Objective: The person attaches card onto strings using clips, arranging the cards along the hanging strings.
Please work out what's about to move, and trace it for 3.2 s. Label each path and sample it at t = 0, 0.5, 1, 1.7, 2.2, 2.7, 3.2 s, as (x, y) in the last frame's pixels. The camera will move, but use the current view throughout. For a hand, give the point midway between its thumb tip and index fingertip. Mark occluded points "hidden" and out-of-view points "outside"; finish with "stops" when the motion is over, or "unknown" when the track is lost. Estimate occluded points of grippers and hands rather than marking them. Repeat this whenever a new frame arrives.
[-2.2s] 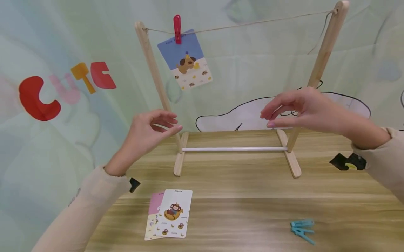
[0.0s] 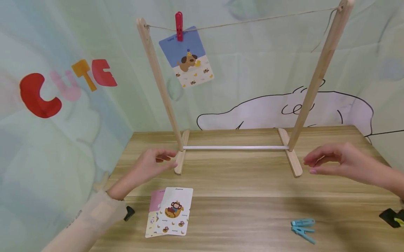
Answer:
left hand: (171, 159) (168, 169) (170, 179) (167, 184) (165, 188) stops
right hand: (300, 167) (305, 178) (305, 191) (303, 204) (303, 211) (303, 216) (303, 219)

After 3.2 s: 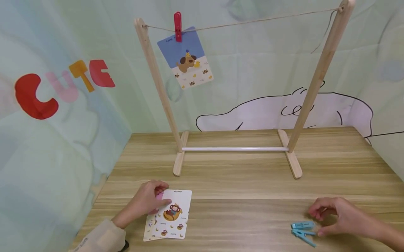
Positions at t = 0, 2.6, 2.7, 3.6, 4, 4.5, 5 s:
teal clothespin: (303, 225) hidden hidden (302, 223) (303, 223) (305, 219) (307, 215)

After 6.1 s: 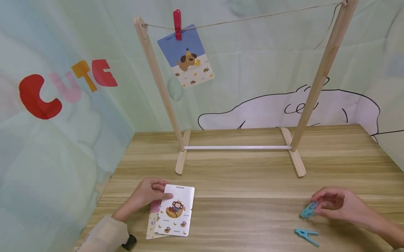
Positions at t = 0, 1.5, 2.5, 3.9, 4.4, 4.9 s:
white monkey card: (176, 210) (177, 207) (182, 200) (192, 191) (194, 189) (196, 185)
teal clothespin: (309, 209) (308, 210) (307, 207) (307, 199) (307, 195) (306, 187)
left hand: (164, 189) (165, 187) (168, 181) (178, 173) (180, 172) (183, 167)
right hand: (306, 204) (305, 205) (303, 202) (304, 192) (303, 189) (301, 181)

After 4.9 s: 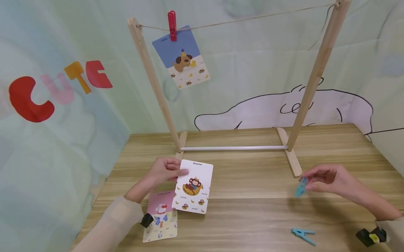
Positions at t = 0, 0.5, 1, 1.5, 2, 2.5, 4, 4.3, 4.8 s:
white monkey card: (193, 186) (198, 181) (203, 177) (209, 173) (213, 168) (220, 162) (225, 141) (223, 137) (222, 126)
teal clothespin: (302, 187) (300, 178) (297, 168) (296, 161) (294, 154) hidden (281, 117) (279, 109) (279, 99)
left hand: (179, 169) (183, 164) (187, 160) (192, 155) (197, 151) (203, 146) (207, 125) (205, 119) (203, 110)
right hand: (297, 181) (295, 172) (294, 163) (293, 156) (292, 150) unknown

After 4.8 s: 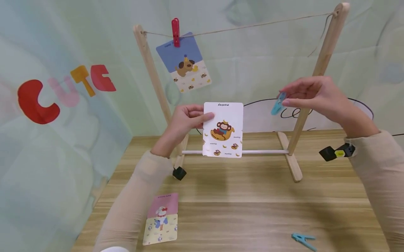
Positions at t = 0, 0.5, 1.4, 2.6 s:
white monkey card: (223, 130) (225, 122) (227, 113) (228, 109)
teal clothespin: (278, 104) (278, 96) (274, 84) (273, 70)
left hand: (204, 114) (206, 106) (207, 97) (210, 93)
right hand: (276, 99) (275, 91) (271, 78) (271, 65)

